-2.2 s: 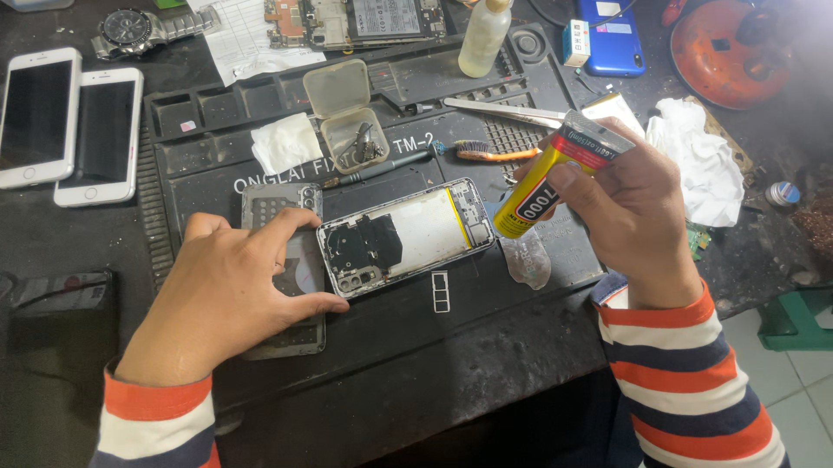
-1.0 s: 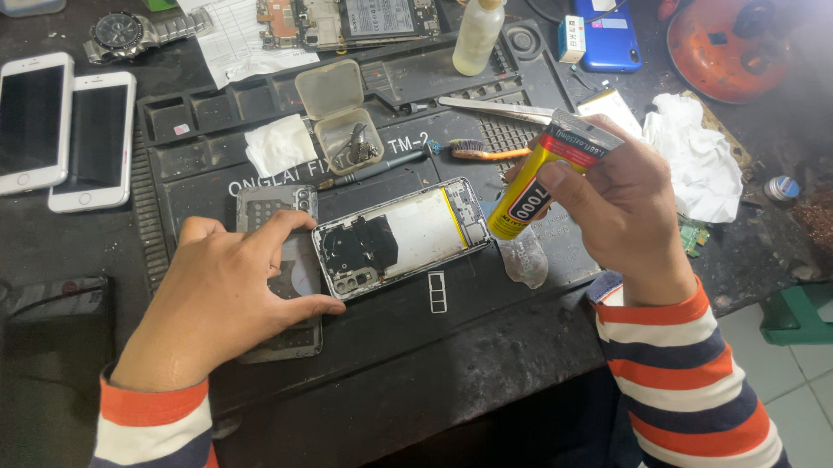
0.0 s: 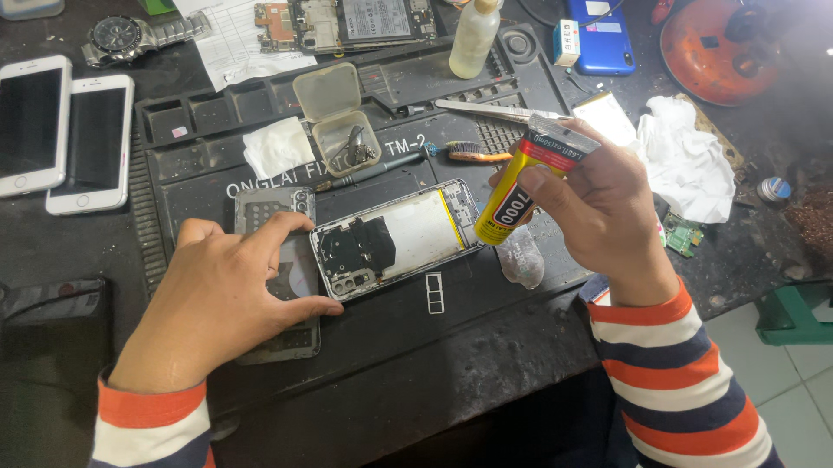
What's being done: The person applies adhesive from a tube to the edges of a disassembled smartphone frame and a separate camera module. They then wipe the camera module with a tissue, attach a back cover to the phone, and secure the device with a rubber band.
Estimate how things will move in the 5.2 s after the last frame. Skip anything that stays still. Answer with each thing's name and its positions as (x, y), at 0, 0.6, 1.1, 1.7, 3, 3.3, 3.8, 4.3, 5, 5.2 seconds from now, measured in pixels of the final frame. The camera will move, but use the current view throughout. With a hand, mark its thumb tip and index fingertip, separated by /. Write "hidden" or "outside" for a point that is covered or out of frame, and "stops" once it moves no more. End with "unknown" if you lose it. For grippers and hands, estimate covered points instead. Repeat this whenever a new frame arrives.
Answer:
yellow T-7000 adhesive tube: (530, 182) (496, 192) (452, 202) (381, 226) (343, 233) (339, 237) (344, 235) (337, 220) (360, 186) (343, 205)
right hand: (526, 172)/(515, 147) (490, 181)/(479, 166) (451, 200)/(455, 163) (375, 221)/(390, 202) (333, 225)/(340, 218) (324, 230)/(323, 231) (334, 228)/(363, 232) (322, 212)/(337, 182) (361, 180)/(359, 153) (339, 196)/(344, 185)

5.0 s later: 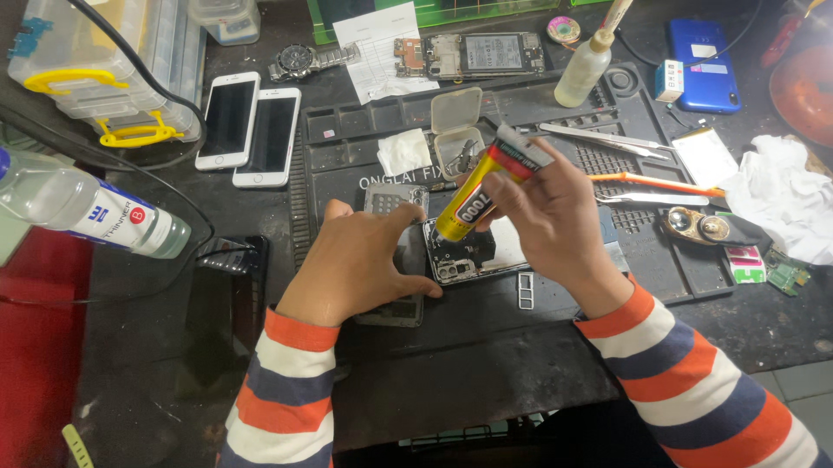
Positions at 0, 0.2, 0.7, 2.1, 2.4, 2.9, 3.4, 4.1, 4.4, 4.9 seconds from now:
yellow T-7000 adhesive tube: (485, 186) (470, 200) (463, 209) (549, 176) (555, 171) (618, 141) (579, 161) (578, 167) (578, 168) (606, 157)
small black tube cap: hidden hidden hidden (454, 219) (456, 221) (457, 191) (573, 186) (578, 205) (579, 204) (563, 197)
left hand: (441, 293)/(419, 218) (441, 297)/(416, 221) (441, 297)/(418, 218) (443, 223)/(450, 219) (444, 226)/(448, 221) (466, 200)/(469, 180) (582, 195)/(582, 164) (582, 203)/(590, 175) (584, 206)/(591, 175) (562, 202)/(571, 171)
right hand: (491, 180)/(486, 160) (471, 191)/(472, 184) (459, 198)/(462, 188) (594, 157)/(600, 114) (600, 154)/(606, 113) (675, 118)/(666, 96) (610, 140)/(576, 141) (613, 138)/(590, 146) (615, 138)/(599, 147) (652, 133)/(645, 133)

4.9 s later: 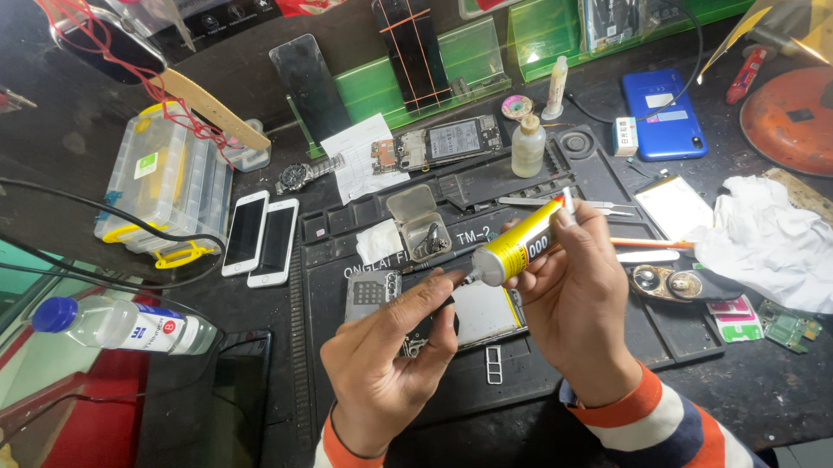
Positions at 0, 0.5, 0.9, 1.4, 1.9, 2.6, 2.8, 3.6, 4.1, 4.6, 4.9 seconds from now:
yellow T-7000 adhesive tube: (523, 242) (542, 237) (533, 233) (534, 235) (516, 243) (525, 235) (523, 233) (506, 245) (507, 245) (536, 233) (533, 234)
small black tube cap: (441, 304) (429, 290) (427, 290) (419, 294) (421, 292) (424, 290) (420, 293) (435, 302) stops
left hand: (447, 306)/(441, 283) (432, 300)/(432, 276) (425, 292)/(432, 275) (420, 294)/(423, 288) (434, 301)/(437, 292) (429, 299)/(425, 286) (428, 304)/(421, 293) (444, 311)/(435, 300) (443, 310)/(436, 301) (436, 309)/(434, 299) (432, 306)/(438, 303)
right hand: (557, 218)/(557, 216) (590, 219)/(604, 200) (571, 209)/(581, 204) (571, 209)/(584, 199) (537, 207)/(547, 221) (534, 222)/(574, 196) (546, 211)/(555, 200) (532, 218)/(528, 213) (531, 217)/(533, 210) (549, 219)/(587, 191) (539, 215)/(574, 193)

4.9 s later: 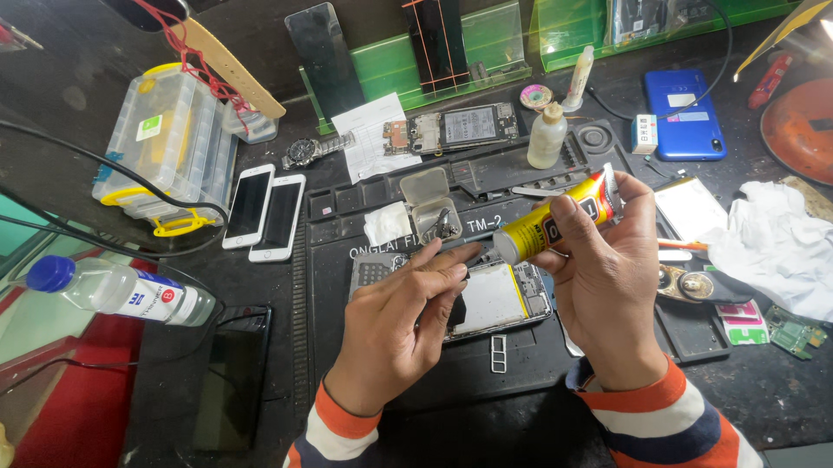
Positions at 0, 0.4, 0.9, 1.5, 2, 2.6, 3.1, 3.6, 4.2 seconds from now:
yellow T-7000 adhesive tube: (554, 222) (557, 222) (545, 224) (544, 226) (570, 222) (540, 226) (533, 232) (516, 231) (525, 218)
small black tube cap: (454, 277) (449, 275) (454, 279) (454, 279) (453, 273) (458, 256) (452, 262) (438, 251) (444, 249)
left hand: (453, 286)/(460, 283) (452, 282)/(448, 271) (458, 289)/(449, 282) (459, 288)/(450, 281) (451, 280)/(449, 275) (460, 271)/(453, 254) (470, 280)/(446, 254) (441, 256)/(439, 276) (403, 247)/(402, 278)
right hand: (565, 202)/(599, 183) (570, 210)/(611, 176) (573, 204)/(578, 187) (569, 204)/(578, 186) (576, 216)/(627, 178) (548, 223)/(594, 195) (537, 231)/(591, 198) (539, 227)/(560, 208) (544, 206)/(562, 202)

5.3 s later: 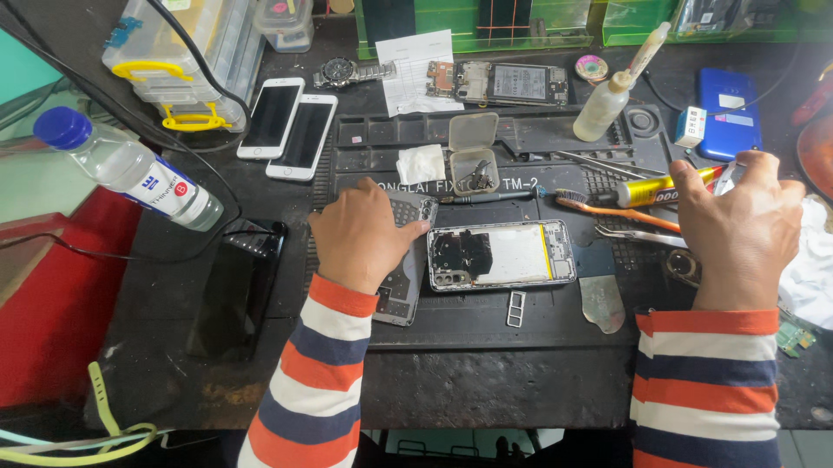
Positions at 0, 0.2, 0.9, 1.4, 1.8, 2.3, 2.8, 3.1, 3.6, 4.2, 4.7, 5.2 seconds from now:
gray phone back cover: (402, 260) (401, 258) (401, 257) (406, 208) (455, 227) (411, 189) (403, 174) (408, 175) (419, 168) (416, 172) (416, 173) (481, 195)
large crumpled white tissue: (807, 266) (807, 266) (807, 266) (807, 266) (807, 266) (787, 248) (773, 255) (709, 159) (668, 138) (696, 137) (696, 126) (665, 137)
left hand: (430, 224)/(366, 199) (428, 223)/(368, 185) (417, 229)/(376, 186) (401, 151)/(391, 170) (430, 165)/(402, 194) (388, 143)/(381, 120) (396, 138)/(392, 107) (401, 141)/(400, 116) (404, 144)/(401, 118) (402, 143)/(399, 118) (403, 144)/(400, 118) (461, 172)/(460, 147)
right hand: (679, 165)/(745, 158) (691, 156)/(751, 148) (525, 206)/(523, 186) (524, 181)/(523, 157) (487, 226)/(496, 143) (791, 247)/(829, 227) (812, 243)/(806, 254) (682, 157)/(702, 139) (666, 132)/(651, 104) (672, 134)/(678, 133) (659, 135)/(669, 124) (651, 137)/(650, 105)

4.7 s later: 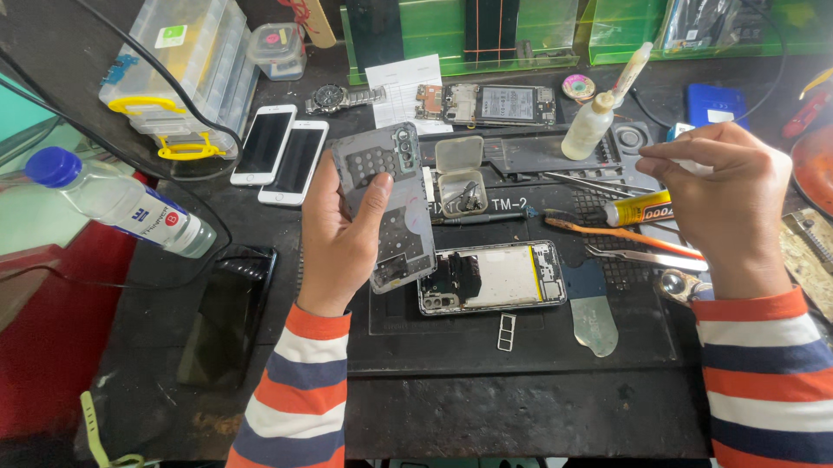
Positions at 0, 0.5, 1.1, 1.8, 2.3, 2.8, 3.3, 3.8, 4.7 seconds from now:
gray phone back cover: (388, 208) (443, 232) (493, 263) (496, 267) (496, 267) (498, 266) (497, 266) (496, 268) (486, 263)
large crumpled white tissue: (681, 146) (648, 159) (600, 211) (592, 215) (586, 216) (570, 217) (649, 205) (571, 227) (601, 216)
left hand: (382, 174)/(380, 149) (439, 201)/(439, 175) (495, 235)/(492, 198) (498, 242)/(501, 197) (498, 242)/(503, 199) (503, 245)/(512, 202) (499, 246)/(501, 203) (501, 245)/(502, 205) (488, 229)/(490, 189)
right hand: (645, 154)/(654, 144) (633, 159)/(630, 128) (558, 196)/(559, 192) (544, 207)/(555, 196) (552, 200)/(551, 198) (545, 209)/(547, 196) (591, 205)/(587, 204) (541, 214)/(543, 209) (546, 222)/(560, 198)

